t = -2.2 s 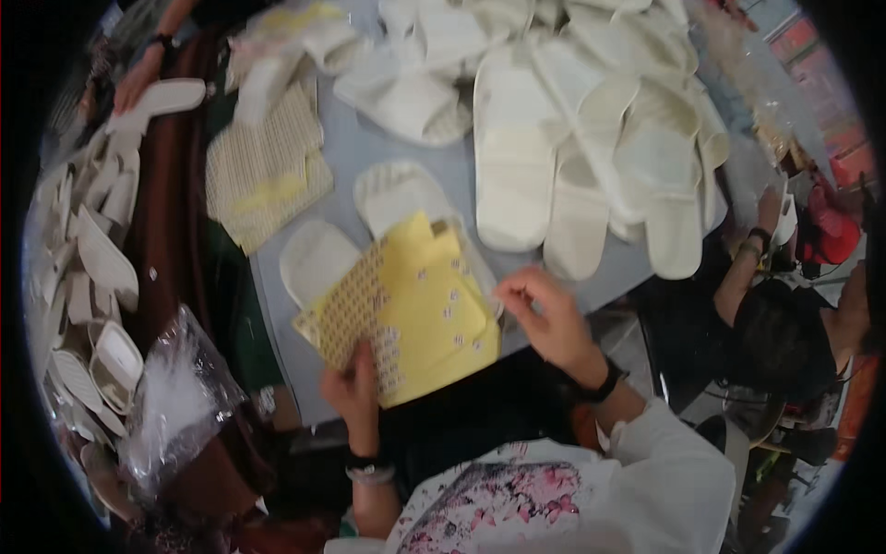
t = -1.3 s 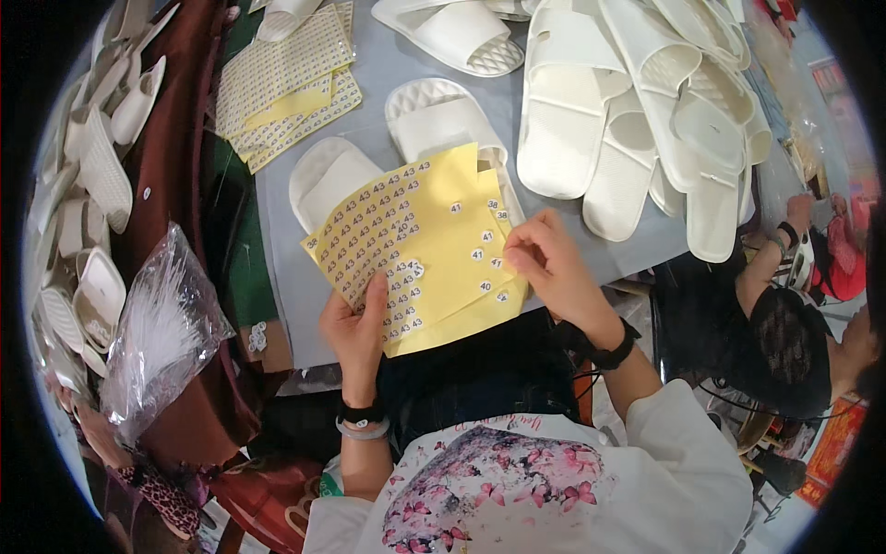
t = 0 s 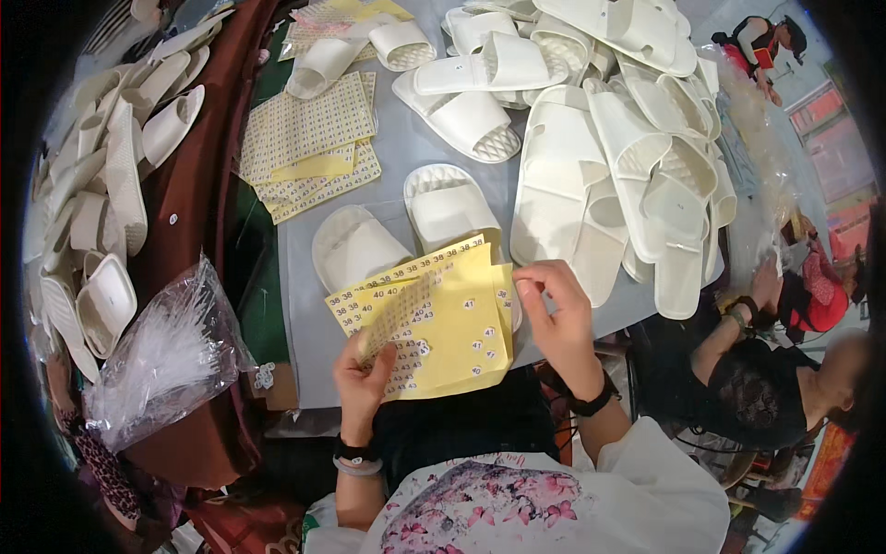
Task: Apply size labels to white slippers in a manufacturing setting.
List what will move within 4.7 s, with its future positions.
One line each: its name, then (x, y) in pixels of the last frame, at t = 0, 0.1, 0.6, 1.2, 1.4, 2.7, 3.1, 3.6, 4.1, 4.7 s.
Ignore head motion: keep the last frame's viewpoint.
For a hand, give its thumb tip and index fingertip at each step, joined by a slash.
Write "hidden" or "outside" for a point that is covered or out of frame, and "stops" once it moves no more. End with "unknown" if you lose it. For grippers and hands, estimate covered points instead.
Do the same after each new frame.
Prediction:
yellow size sticker sheets: (426, 319) (423, 321) (424, 324) (418, 314) (417, 315) (426, 324) (369, 339) (339, 315) stops
white slipper: (454, 219) (454, 219) (454, 219) (454, 219) (454, 219) (454, 219) (454, 219) (454, 219) (458, 245) (466, 247)
left hand: (391, 347)/(385, 337) (393, 354)/(380, 348) (387, 351)/(374, 345) (382, 344)/(356, 321) (382, 345)/(351, 316) (388, 346)/(373, 326) (329, 362)/(309, 341) (304, 351)/(288, 337) (306, 351)/(290, 335) (307, 347)/(295, 333)
right hand: (518, 289)/(520, 278) (527, 286)/(531, 269) (513, 310)/(515, 304) (493, 291)/(499, 261) (491, 296)/(494, 265) (496, 284)/(502, 279) (515, 296)/(518, 289) (492, 292)/(498, 283) (496, 305)/(497, 294) (494, 329)/(483, 291)

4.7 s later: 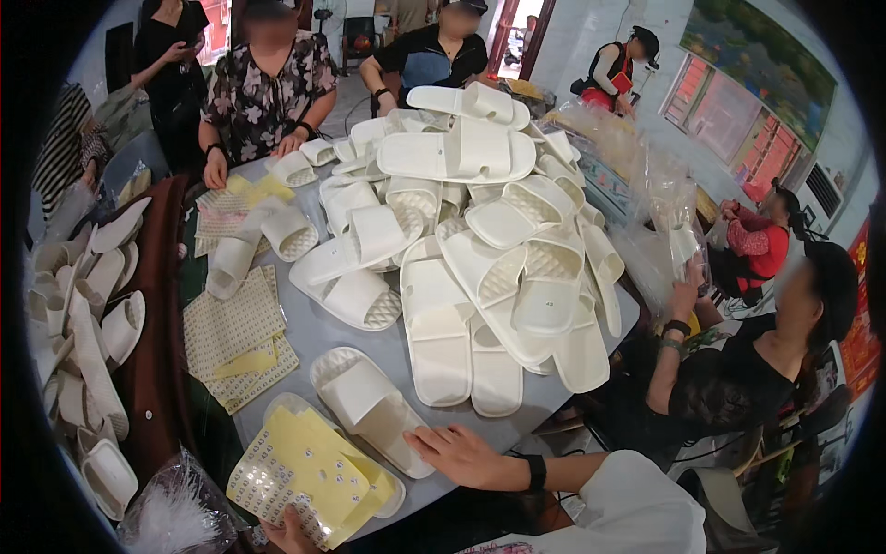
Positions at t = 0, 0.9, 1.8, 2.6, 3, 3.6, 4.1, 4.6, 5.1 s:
yellow size sticker sheets: (307, 478) (304, 477) (304, 481) (308, 473) (314, 469) (321, 476) (325, 477) stops
white slipper: (339, 446) (339, 446) (323, 433) (499, 218) (509, 190) (496, 223) stops
white slipper: (374, 410) (373, 411) (369, 405) (560, 187) (544, 174) (525, 193) stops
left hand: (286, 507)/(273, 498) (286, 507)/(268, 495) (287, 511)/(272, 493) (289, 502)/(274, 487) (293, 502)/(272, 482) (307, 495)/(295, 486) (313, 497)/(299, 486) stops
right hand: (432, 459)/(409, 433) (423, 480)/(411, 441) (340, 442)/(352, 424) (526, 190)/(535, 192) (522, 189)/(540, 183) (356, 467)/(354, 457) (350, 463)/(351, 458) (351, 467)/(353, 463) (353, 469)/(351, 466)

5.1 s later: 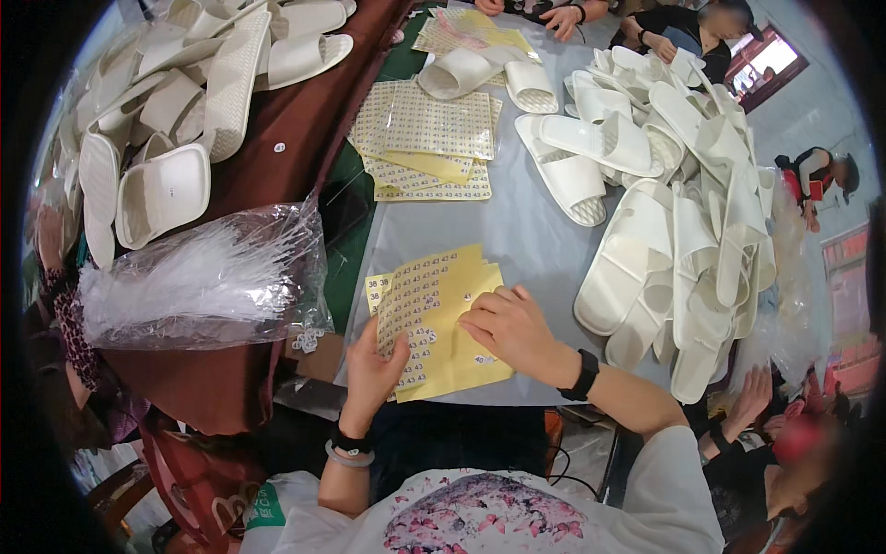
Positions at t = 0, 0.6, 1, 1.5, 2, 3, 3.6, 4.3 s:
right hand: (470, 330)/(470, 325) (482, 331)/(470, 311) (471, 322)/(466, 309) (469, 307)/(476, 284) (496, 357)/(498, 350) (508, 352)/(510, 349) (505, 354)/(507, 350) (520, 362)/(510, 350)

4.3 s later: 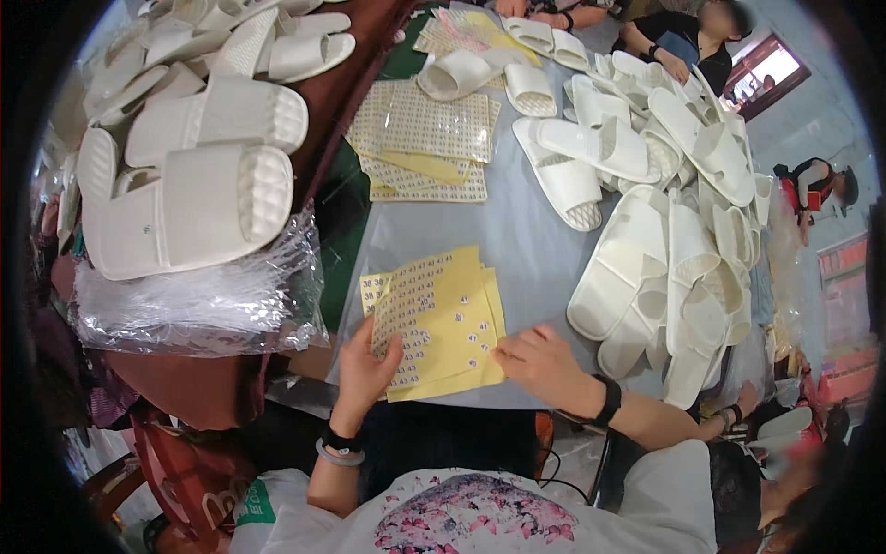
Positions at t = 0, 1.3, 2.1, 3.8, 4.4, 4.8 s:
yellow size sticker sheets: (435, 323) (349, 388) (388, 380) (519, 370) (407, 370) (175, 424)
white slipper: (219, 119) (218, 116) (493, 271) (465, 278) stops
white slipper: (191, 212) (200, 214) (575, 323) (538, 315) stops
left hand: (398, 339)/(387, 315) (302, 397)/(298, 374) (348, 393)/(341, 349) (480, 378)/(474, 359) (348, 400)/(329, 366) (172, 469)/(157, 446)
right hand: (511, 364)/(502, 352) (264, 103)/(261, 134) (535, 233)/(546, 236) (525, 377)/(535, 359) (543, 362)/(552, 358) (379, 373)/(382, 366)

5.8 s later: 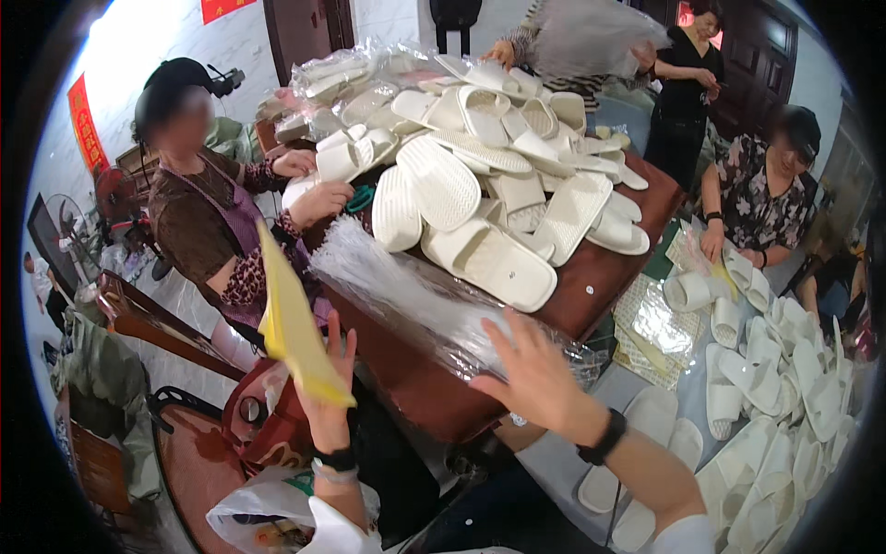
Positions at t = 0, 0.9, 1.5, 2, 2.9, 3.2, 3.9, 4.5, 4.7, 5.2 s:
yellow size sticker sheets: (295, 321) (361, 265) (637, 430) (650, 467) (611, 482) (601, 487) (593, 492) (598, 491) (597, 494) (545, 485)
clear bag of plastic ties: (443, 312) (493, 262) (483, 265) stops
left hand: (299, 354)/(304, 321) (342, 300)/(349, 278) (596, 444)/(597, 427) (616, 481)/(614, 471) (590, 479)/(586, 472) (578, 484)/(575, 477) (571, 484)/(567, 477) (571, 488)/(570, 480) (574, 492)/(573, 482) (521, 463)/(520, 436)
right hand: (489, 374)/(497, 329) (485, 266)/(475, 243) (755, 468)/(761, 451) (659, 499)/(673, 492) (622, 482)/(631, 474) (613, 494)/(618, 488) (607, 490)/(614, 488) (610, 504)/(615, 500) (606, 506)/(611, 501) (649, 525)/(655, 522)

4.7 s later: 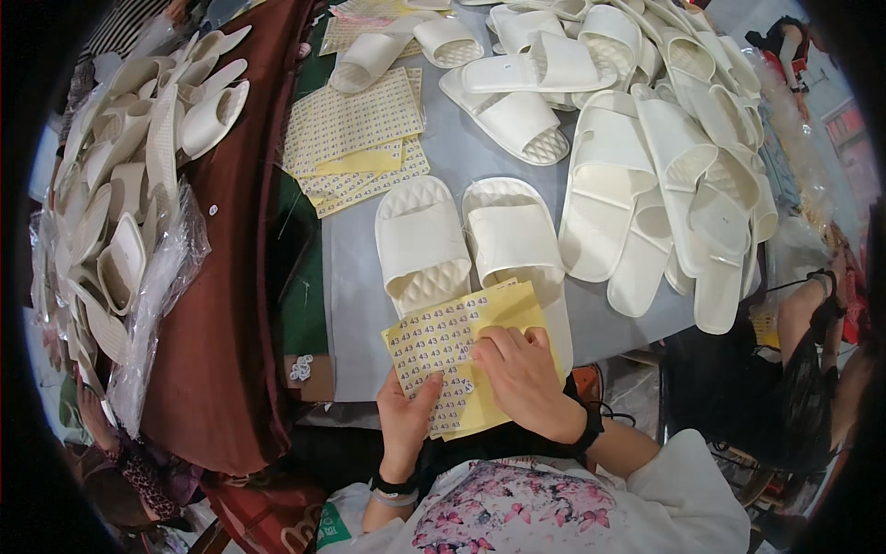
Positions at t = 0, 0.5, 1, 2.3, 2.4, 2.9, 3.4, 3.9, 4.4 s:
yellow size sticker sheets: (464, 357) (395, 408) (290, 370) (340, 333) (346, 335) (341, 344) (343, 327) (329, 311) (404, 306)
white slipper: (424, 260) (424, 260) (424, 260) (424, 260) (424, 260) (424, 260) (424, 270) (738, 127) (735, 96)
white slipper: (518, 263) (518, 263) (518, 263) (518, 263) (518, 263) (518, 263) (500, 258) (757, 174) (790, 129)
left hand: (437, 376)/(429, 363) (339, 426)/(319, 395) (295, 360)/(303, 328) (334, 344)/(344, 338) (340, 341)/(347, 336) (332, 346)/(345, 343) (346, 346)/(359, 330) (355, 347)/(344, 323) (378, 333)/(370, 305)
right hand: (485, 364)/(483, 356) (562, 341)/(566, 333) (540, 333)/(543, 316) (553, 322)/(546, 313) (578, 317)/(573, 310) (500, 351)/(489, 317) (435, 296)/(442, 260) (685, 208)/(717, 155) (754, 143)/(769, 130)

